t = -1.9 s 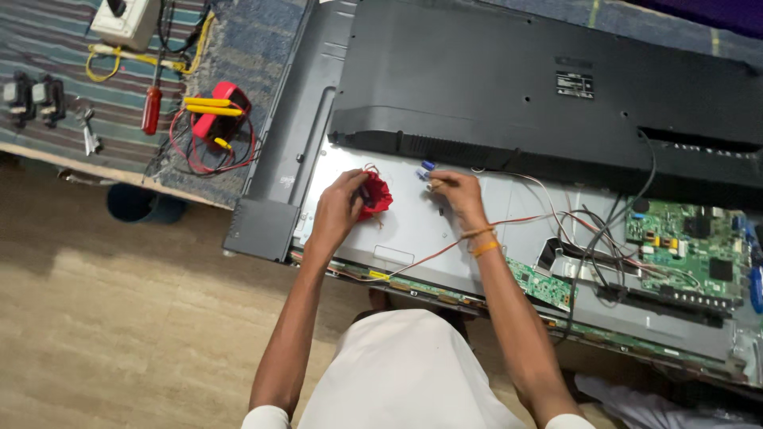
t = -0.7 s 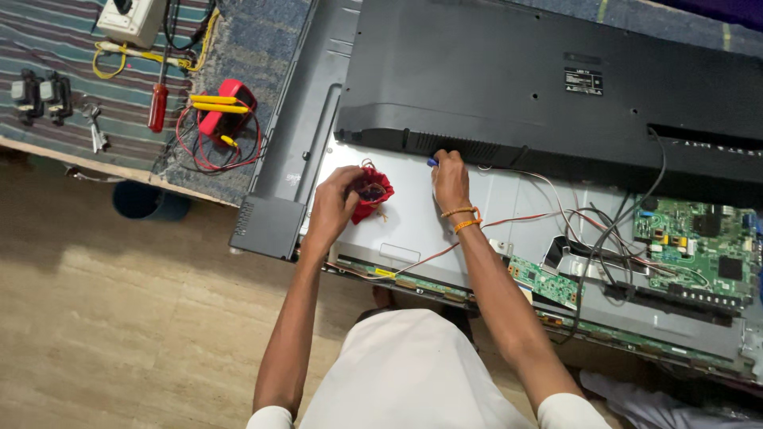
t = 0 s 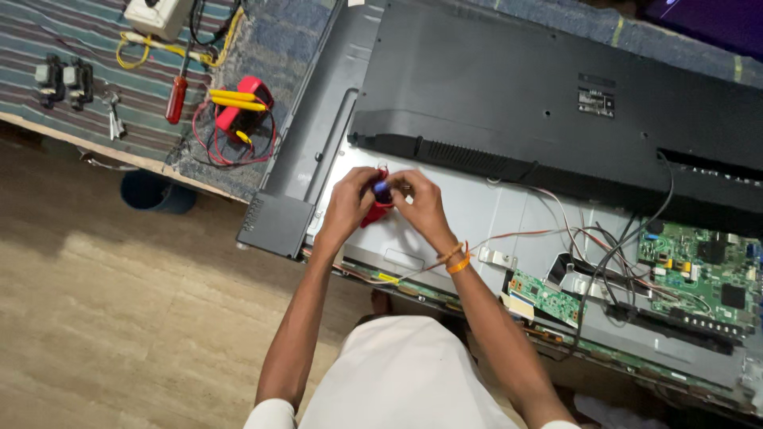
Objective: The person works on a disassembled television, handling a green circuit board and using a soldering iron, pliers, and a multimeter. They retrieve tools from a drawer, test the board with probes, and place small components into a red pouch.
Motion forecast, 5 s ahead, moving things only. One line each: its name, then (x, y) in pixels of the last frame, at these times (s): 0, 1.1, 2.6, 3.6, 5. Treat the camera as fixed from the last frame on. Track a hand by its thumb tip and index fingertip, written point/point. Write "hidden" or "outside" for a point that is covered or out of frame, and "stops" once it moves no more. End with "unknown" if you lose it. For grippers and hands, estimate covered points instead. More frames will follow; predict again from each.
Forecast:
red drawstring pouch: (378, 203) (267, 50) hidden hidden hidden
large green circuit board: (700, 273) (700, 273) (700, 273) (700, 270) (681, 270)
left hand: (368, 190)/(376, 170) (264, 51)/(267, 47) outside (636, 262)/(630, 239) (632, 236)/(623, 233)
right hand: (397, 189)/(394, 179) (472, 278)/(466, 271) (666, 378)/(662, 370) (751, 315)/(762, 301) (719, 317)/(727, 309)

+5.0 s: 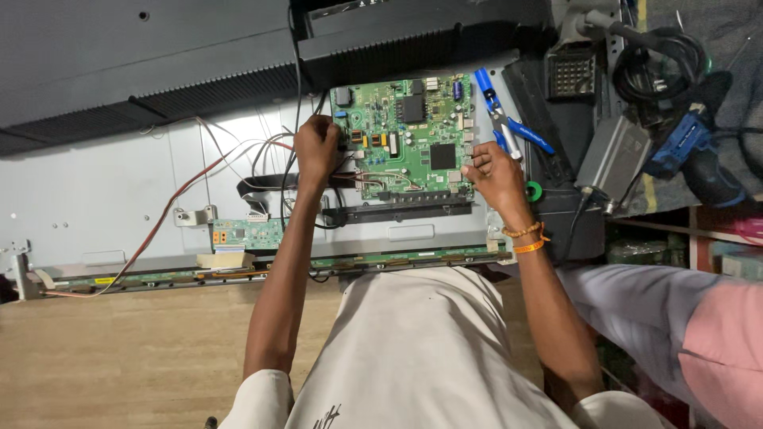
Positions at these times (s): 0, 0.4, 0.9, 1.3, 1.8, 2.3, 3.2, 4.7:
left hand: (332, 126)/(332, 123) (331, 129)/(329, 126) (333, 130)/(330, 127) (334, 133)/(331, 129) (334, 137)/(331, 135) (334, 136)/(330, 131) (338, 123)/(336, 126) (353, 172)/(341, 169)

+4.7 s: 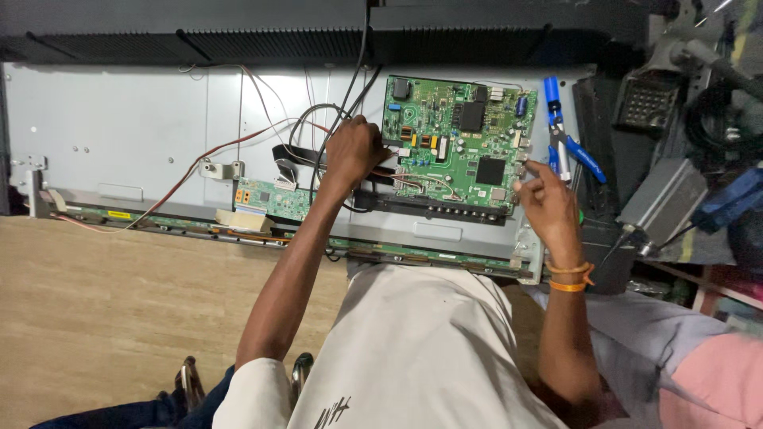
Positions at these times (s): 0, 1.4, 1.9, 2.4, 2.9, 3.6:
large green circuit board: (457, 142) (448, 157) (440, 152) (447, 160) stops
left hand: (389, 156)/(377, 150) (375, 99)/(373, 102) (373, 104)/(371, 102) (381, 173)/(373, 157) (379, 158)/(369, 161) (389, 182)/(382, 180)
right hand: (519, 180)/(530, 156) (460, 106)/(453, 91) (488, 99)/(472, 76) (519, 154)/(521, 133) (512, 165)/(522, 139) (512, 165)/(521, 141)

